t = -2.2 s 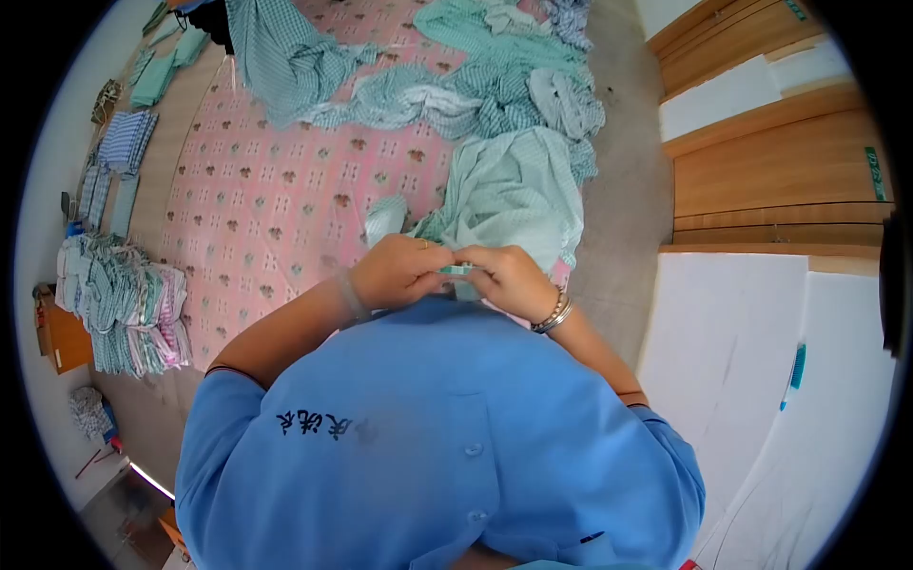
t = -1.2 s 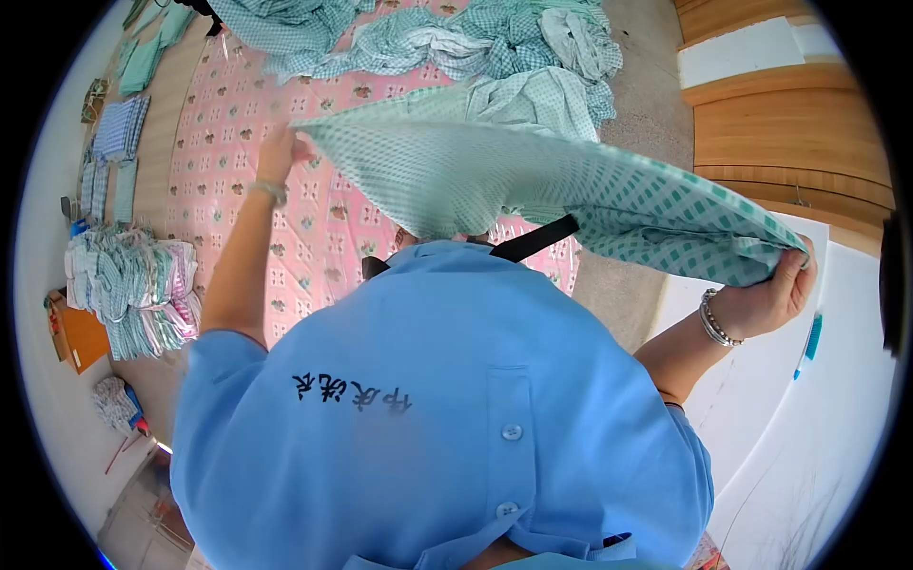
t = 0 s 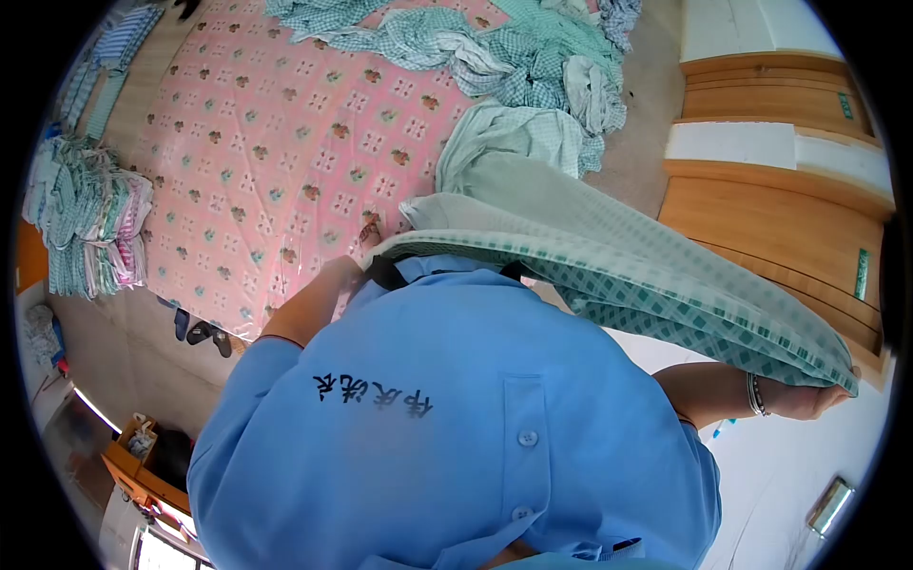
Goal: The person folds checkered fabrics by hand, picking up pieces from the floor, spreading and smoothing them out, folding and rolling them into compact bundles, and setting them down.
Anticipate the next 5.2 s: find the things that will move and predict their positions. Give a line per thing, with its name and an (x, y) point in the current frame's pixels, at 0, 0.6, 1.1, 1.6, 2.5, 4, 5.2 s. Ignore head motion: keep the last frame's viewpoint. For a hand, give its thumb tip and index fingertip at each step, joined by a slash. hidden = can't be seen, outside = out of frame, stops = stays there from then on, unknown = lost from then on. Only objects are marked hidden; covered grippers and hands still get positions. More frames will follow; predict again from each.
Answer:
light green checkered sheet: (549, 228) (546, 247) (507, 213) (518, 187) (564, 240) (573, 207) (531, 236)
left hand: (357, 277)/(352, 279) (286, 265)/(293, 260) (250, 178)/(258, 176) (455, 104)/(476, 119) (546, 221)/(541, 216) (403, 140)/(410, 123) (309, 238)/(311, 242)
right hand: (845, 390)/(849, 366) (828, 425)/(840, 406) (752, 230)/(753, 220) (547, 176)/(539, 163) (573, 216)/(567, 204) (726, 231)/(728, 221) (613, 360)/(607, 362)

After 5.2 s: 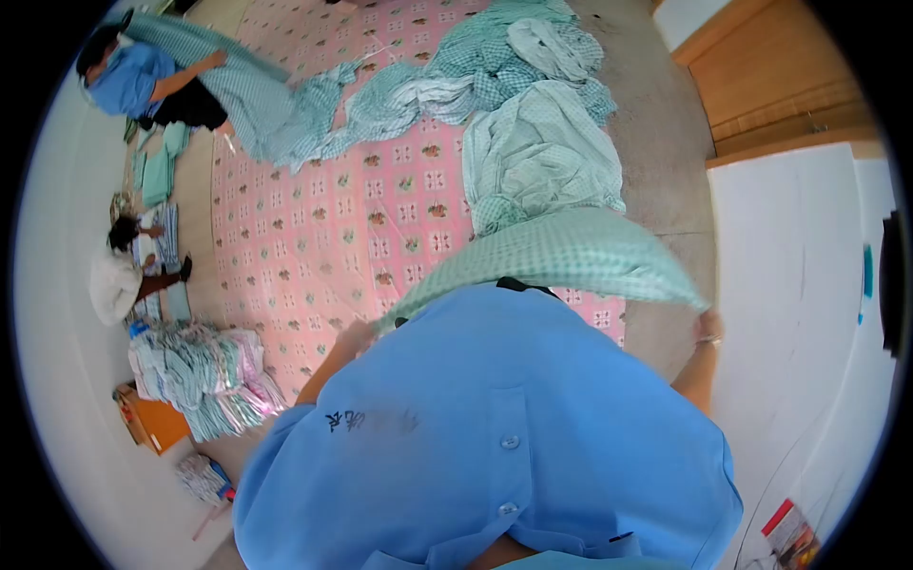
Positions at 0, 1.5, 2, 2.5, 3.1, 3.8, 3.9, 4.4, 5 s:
light green checkered sheet: (549, 228) (370, 351) (375, 338) (432, 290) (431, 281) (430, 295) (430, 288) (435, 265) (345, 281)
left hand: (372, 327)/(376, 329) (180, 303)/(171, 291) (267, 316)/(272, 308) (268, 317)/(279, 285) (136, 441)/(152, 417) unknown
right hand: (705, 304)/(701, 309) (477, 364)/(478, 349) (378, 293)/(369, 283) (494, 293)/(489, 284) (564, 274)/(564, 268) (545, 312)/(546, 304) (554, 326)/(555, 322) (662, 180)/(669, 179) (659, 258)/(662, 253)

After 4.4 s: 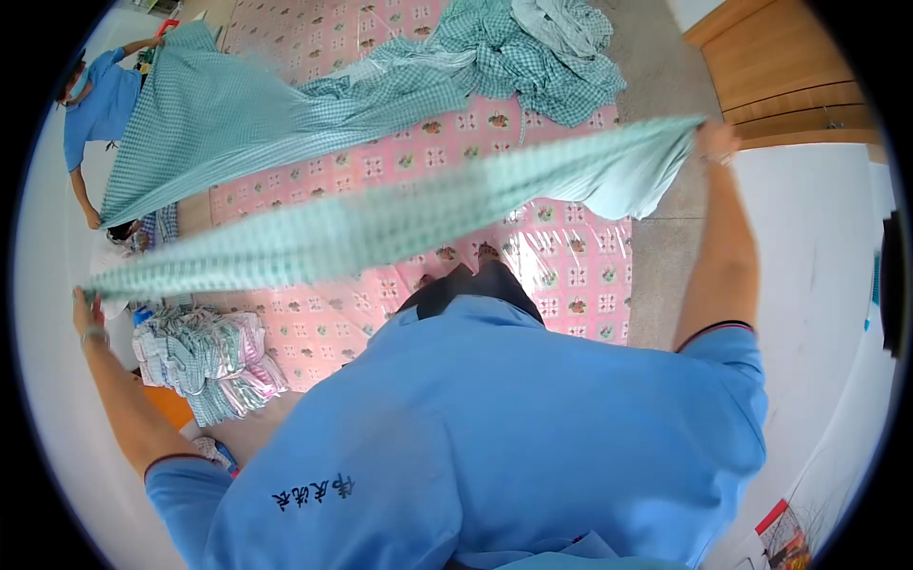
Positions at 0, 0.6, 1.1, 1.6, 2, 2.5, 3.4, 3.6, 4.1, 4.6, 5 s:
light green checkered sheet: (421, 214) (295, 238) (350, 301) (317, 270) (340, 288) (377, 229) (385, 221) (396, 215) (404, 216) (357, 255) (186, 281)
left hand: (75, 290)/(80, 290) (90, 378)/(92, 371) (97, 455)/(95, 453) (84, 321)/(81, 314) (122, 373)/(118, 371) (162, 376)/(158, 378) (176, 390)/(175, 395) (184, 383)/(187, 395) (241, 358)/(241, 362) (387, 264)/(401, 265) (208, 295)/(218, 284)
right hand: (705, 132)/(712, 133) (715, 218)/(719, 211) (533, 357)/(535, 349) (811, 149)/(819, 158) (703, 278)/(703, 275) (571, 296)/(573, 293) (484, 161)/(485, 159) (463, 160)/(464, 158) (463, 165)/(465, 163) (344, 261)/(338, 259) (167, 386)/(163, 385)

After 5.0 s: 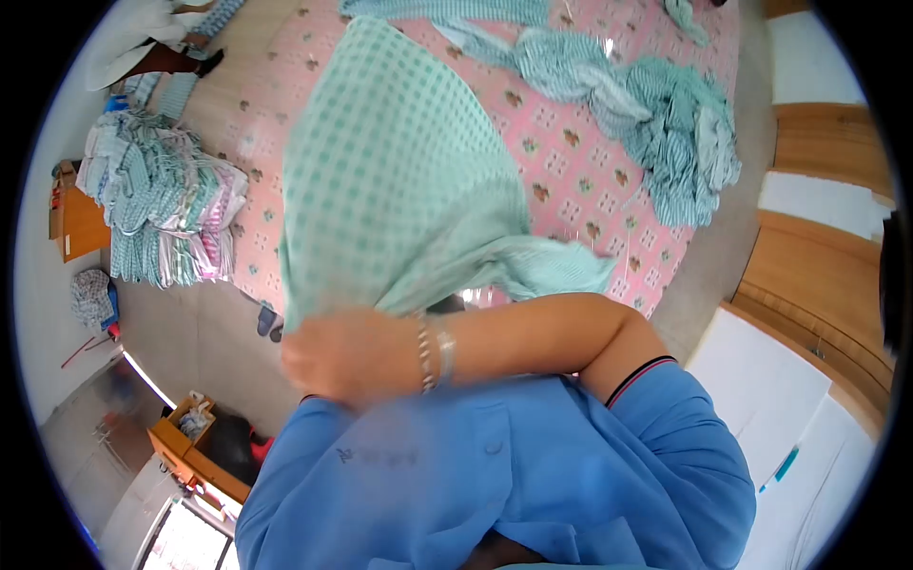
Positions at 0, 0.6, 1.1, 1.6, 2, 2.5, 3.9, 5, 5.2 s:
light green checkered sheet: (407, 192) (284, 305) (315, 327) (90, 359) (60, 427) (327, 232) hidden (408, 283) (403, 256)
left hand: (376, 210)/(391, 201) (257, 295)/(286, 248) (271, 363)/(294, 337) (45, 360)/(42, 340) unknown
right hand: (330, 376)/(312, 368) (375, 281)/(360, 208) (378, 224)/(376, 215) unknown

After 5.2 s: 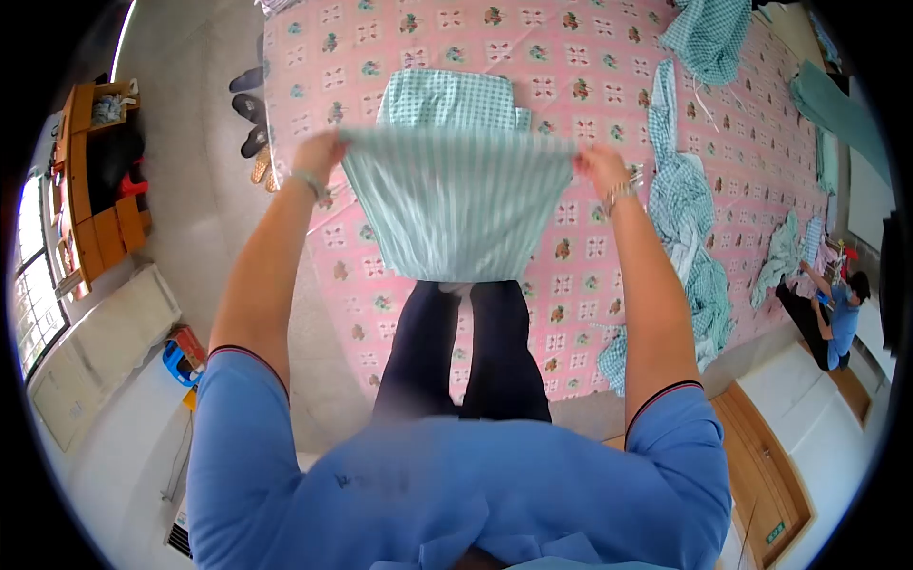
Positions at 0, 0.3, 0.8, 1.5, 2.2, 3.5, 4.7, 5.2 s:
light green checkered sheet: (456, 185) (452, 149) (453, 172) (456, 226) (491, 254) outside hidden hidden
left hand: (334, 131)/(340, 131) (371, 131)/(359, 128) (396, 162)/(380, 167) (373, 248)/(375, 251) (386, 264)/(387, 262) unknown
right hand: (583, 148)/(578, 151) (539, 146)/(543, 141) (501, 157)/(513, 159) (542, 240)/(543, 242) (611, 271)/(602, 268) unknown

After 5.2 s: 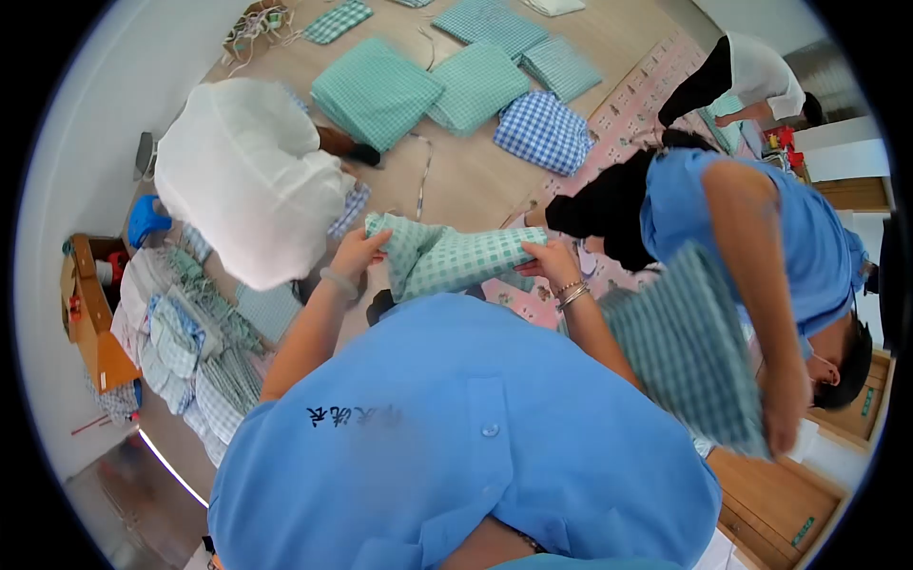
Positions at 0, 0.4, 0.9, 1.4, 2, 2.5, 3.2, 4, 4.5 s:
light green checkered sheet: (449, 256) (459, 151) (443, 60) (473, 80) stops
left hand: (390, 231)/(388, 237) (348, 96)/(353, 105) outside/(386, 2) (438, 86)/(433, 95) (394, 124)/(394, 133) (372, 224)/(373, 229) (446, 374)/(445, 373) (415, 453)/(413, 445) (586, 490)/(583, 482)
right hand: (526, 245)/(520, 250) (557, 96)/(552, 104) outside (569, 51)/(577, 55) (530, 117)/(527, 123) (557, 216)/(559, 218) (550, 318)/(548, 319) (566, 457)/(565, 455) (594, 525)/(593, 523)

